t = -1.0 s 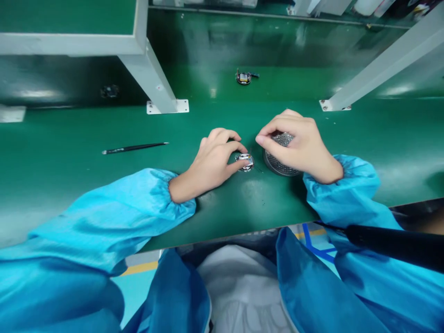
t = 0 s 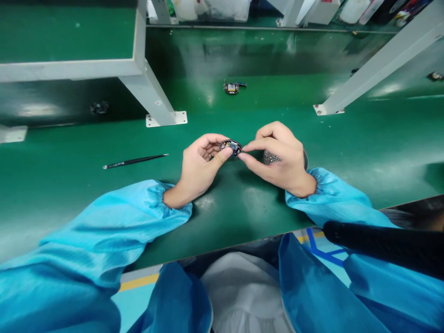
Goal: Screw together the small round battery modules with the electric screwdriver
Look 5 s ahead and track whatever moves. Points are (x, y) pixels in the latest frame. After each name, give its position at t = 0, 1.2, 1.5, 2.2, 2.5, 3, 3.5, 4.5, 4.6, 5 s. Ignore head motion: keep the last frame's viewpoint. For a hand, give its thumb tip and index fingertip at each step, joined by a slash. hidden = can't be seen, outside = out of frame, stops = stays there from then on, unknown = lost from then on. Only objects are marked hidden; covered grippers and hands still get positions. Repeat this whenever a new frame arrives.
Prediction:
left hand: (238, 150)/(229, 143) (241, 153)/(232, 143) (238, 149)/(234, 138) (232, 142)/(232, 138) (238, 150)/(235, 141) (240, 157)/(235, 149) (240, 156)/(234, 150) stops
right hand: (243, 158)/(245, 151) (244, 154)/(249, 150) (243, 153)/(243, 141) (246, 156)/(247, 144) (243, 150)/(244, 145) (241, 155)/(244, 149) (240, 153)/(242, 149) stops

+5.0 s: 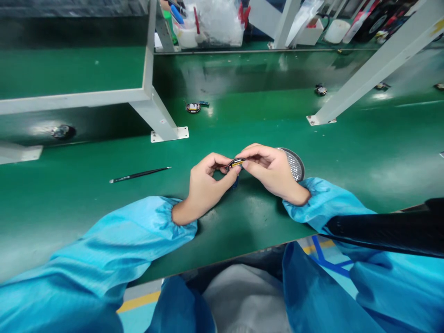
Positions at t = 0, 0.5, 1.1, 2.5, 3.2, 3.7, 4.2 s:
small round battery module: (235, 165) (235, 164) (234, 164) (241, 179) (243, 184) (240, 186) (236, 185)
left hand: (239, 169)/(233, 164) (239, 167)/(232, 166) (241, 168)/(231, 166) (243, 179)/(240, 178) (230, 183)/(228, 176) (223, 187)/(228, 178) (231, 174)/(237, 168)
right hand: (240, 163)/(237, 160) (240, 163)/(237, 161) (238, 166)/(235, 161) (254, 148)/(251, 142) (254, 153)/(254, 153) (243, 184)/(244, 186) (243, 185)/(243, 185)

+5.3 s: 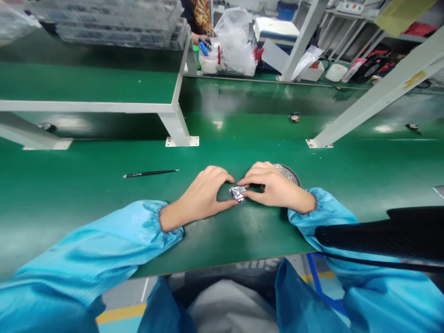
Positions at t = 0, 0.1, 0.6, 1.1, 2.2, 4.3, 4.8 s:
small round battery module: (195, 122) (195, 122) (195, 122) (195, 122) (195, 122) (131, 123) (191, 188)
left hand: (237, 201)/(235, 184) (237, 201)/(235, 184) (235, 201)/(235, 190) (234, 201)/(235, 190) (235, 202)/(239, 196) (149, 125)/(136, 124) (201, 195)/(195, 178)
right hand: (245, 191)/(239, 189) (245, 192)/(240, 191) (241, 196)/(240, 193) stops

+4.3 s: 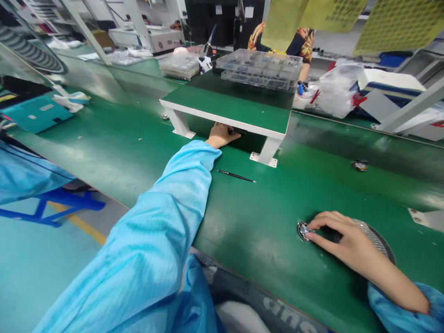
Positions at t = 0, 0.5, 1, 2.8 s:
black electric screwdriver: (420, 279) (420, 279) (420, 279) outside
small round battery module: (304, 230) (302, 229) (307, 228) (321, 240)
small round battery module: (232, 131) (272, 202) hidden (275, 205)
left hand: (239, 136)/(231, 132) (273, 211)/(273, 193) (302, 243)/(317, 235) (321, 250)/(326, 245)

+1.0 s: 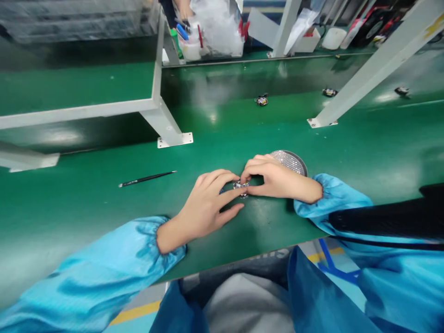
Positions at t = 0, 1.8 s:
black electric screwdriver: (395, 219) (388, 121)
small round battery module: (241, 189) (255, 192)
left hand: (240, 206)/(248, 191) (257, 201)/(260, 194)

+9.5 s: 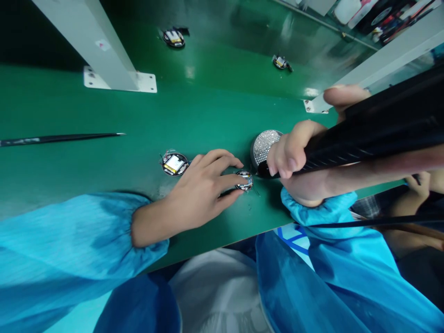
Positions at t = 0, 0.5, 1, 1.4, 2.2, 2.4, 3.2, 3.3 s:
black electric screwdriver: (368, 130) (377, 118) hidden hidden hidden hidden hidden hidden

